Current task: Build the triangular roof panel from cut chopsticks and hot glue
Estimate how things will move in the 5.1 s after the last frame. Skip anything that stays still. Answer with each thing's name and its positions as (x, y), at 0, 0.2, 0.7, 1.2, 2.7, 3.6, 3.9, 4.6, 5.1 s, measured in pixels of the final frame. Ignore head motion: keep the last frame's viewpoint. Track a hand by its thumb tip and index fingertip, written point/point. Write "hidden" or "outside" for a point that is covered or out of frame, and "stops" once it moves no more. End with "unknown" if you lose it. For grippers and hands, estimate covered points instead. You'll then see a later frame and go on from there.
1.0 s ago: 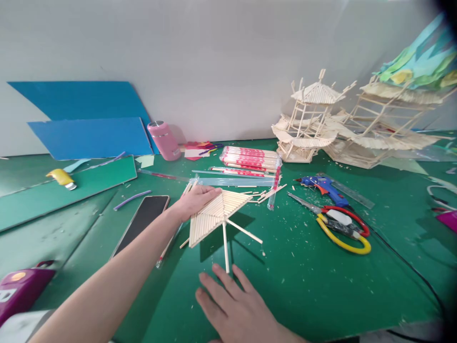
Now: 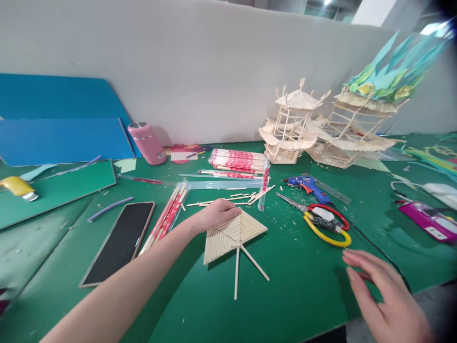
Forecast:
short cut chopstick: (178, 249) (178, 249) (178, 249) (178, 249) (178, 249) (185, 243) (188, 241) (206, 254) (223, 246)
left hand: (243, 212)/(236, 219) (244, 216)/(243, 212) (224, 246)/(227, 222) (234, 268)/(239, 248) (233, 260)/(239, 256) (202, 239)/(200, 235) (186, 246)/(182, 255) (198, 261)/(201, 269) (215, 247)/(220, 255)
right hand: (351, 277)/(344, 259) (307, 240)/(302, 225) (260, 238)/(254, 226) (249, 259)/(247, 252) (251, 254)/(250, 257) (267, 237)/(263, 233) (274, 233)/(272, 226) (280, 228)/(281, 245) (277, 217)/(271, 215)

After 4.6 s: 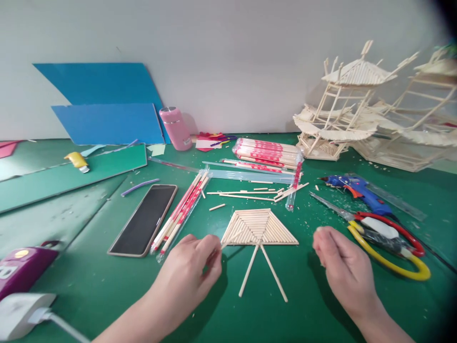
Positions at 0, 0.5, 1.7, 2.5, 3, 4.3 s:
short cut chopstick: (223, 246) (243, 241) (219, 220) stops
long wooden chopstick: (246, 197) (246, 197) (239, 195) (237, 286) (219, 251) (218, 247)
left hand: (215, 252)/(217, 262) (234, 241)/(239, 251) (211, 221)/(217, 220) (248, 288)/(256, 283) (233, 258)/(245, 251) (231, 252)/(241, 247)
right hand: (319, 234)/(318, 255) (316, 219)/(306, 215) (256, 200)/(257, 194) (289, 292)/(302, 316) (413, 246)/(415, 237) (369, 239)/(372, 222)

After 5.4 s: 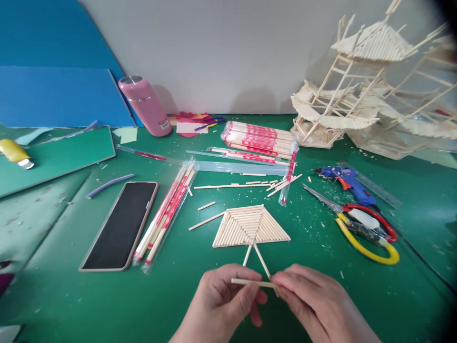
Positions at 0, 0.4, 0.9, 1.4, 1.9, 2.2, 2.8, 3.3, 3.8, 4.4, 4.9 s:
long wooden chopstick: (271, 285) (275, 297) (283, 261) (280, 248) (278, 247) (278, 245) (278, 244) (279, 242) (279, 242) (278, 243) (268, 243)
left hand: (261, 283)/(261, 281) (244, 280)/(252, 285) (244, 269)/(254, 267) (244, 270)/(252, 257) (244, 270)/(253, 254) (244, 275)/(255, 252) (245, 274)/(255, 250) (243, 272)/(255, 248) (245, 272)/(256, 251) (245, 269)/(256, 249) (246, 266)/(255, 249)
right hand: (284, 289)/(270, 288) (284, 303)/(277, 312) (293, 268)/(279, 262) (292, 251)/(277, 246) (288, 249)/(278, 248) (289, 247)/(278, 245) (286, 248)/(279, 245) (287, 246)/(280, 244) (286, 245)/(280, 244) (285, 247)/(278, 245) (275, 247)/(269, 247)

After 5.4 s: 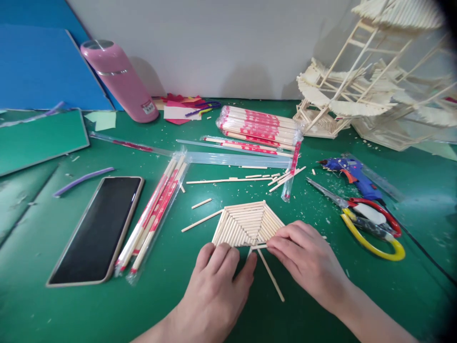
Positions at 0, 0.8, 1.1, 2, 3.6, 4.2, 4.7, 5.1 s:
long wooden chopstick: (266, 246) (267, 246) (267, 246) (293, 243) (319, 247) (233, 302) (222, 291) (210, 266)
red and yellow handled scissors: (360, 216) (360, 216) (360, 216) (362, 214) hidden (317, 271) (304, 265) (333, 246)
left hand: (247, 272)/(255, 259) (251, 275)/(257, 256) (254, 274)/(257, 252) (251, 273)/(257, 251) (283, 248)/(280, 262) (281, 297)/(280, 299) (262, 312)/(271, 290) (235, 271)/(244, 255)
right hand: (275, 246)/(269, 249) (275, 246)/(268, 248) (275, 245)/(267, 249) (390, 224)/(386, 210) unknown

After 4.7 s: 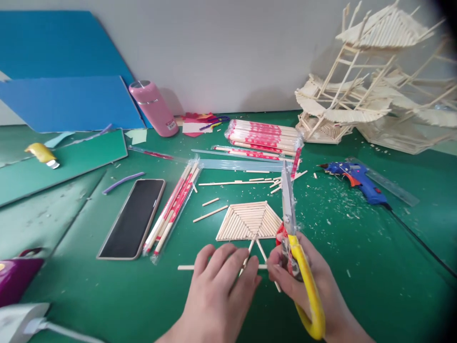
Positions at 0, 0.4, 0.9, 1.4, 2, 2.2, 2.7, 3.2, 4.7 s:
long wooden chopstick: (223, 267) (215, 251) (216, 249) (217, 246) (220, 243) (221, 238) (221, 237) (222, 235) (252, 227)
red and yellow handled scissors: (294, 252) (320, 236) (330, 234) (328, 234) (333, 243) (335, 244) (335, 245) (344, 255) hidden
left hand: (253, 284)/(263, 269) (235, 256)/(245, 245) (242, 248)/(244, 249) (242, 244)/(244, 247) (246, 247)/(249, 243) (248, 245)/(251, 243) (250, 246)/(252, 243) (249, 246)/(252, 242) (253, 226)/(249, 236)
right hand: (269, 266)/(278, 248) (296, 244)/(304, 226) (308, 238)/(314, 229) (306, 245)/(313, 226) (310, 254)/(315, 232) (312, 257)/(316, 233) (313, 260)/(316, 234) (324, 266)/(325, 240) unknown

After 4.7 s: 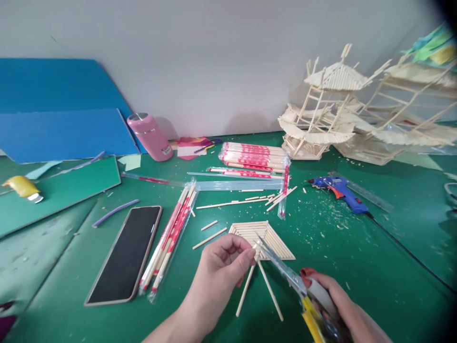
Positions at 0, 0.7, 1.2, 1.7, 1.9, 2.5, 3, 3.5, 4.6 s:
long wooden chopstick: (256, 250) (255, 250) (258, 260) (261, 265) (264, 267) (242, 306) (261, 302) (266, 305) (248, 271)
red and yellow handled scissors: hidden (297, 303) (299, 308) (303, 315) (306, 316) (298, 308) (312, 309) (312, 312) hidden
left hand: (257, 249)/(253, 259) (256, 254)/(248, 261) (251, 269)/(257, 275) (258, 275)/(255, 285) (252, 275)/(256, 285) (293, 328)/(288, 319) (317, 324)/(318, 315) (322, 325)/(323, 319) (274, 272)/(263, 275)

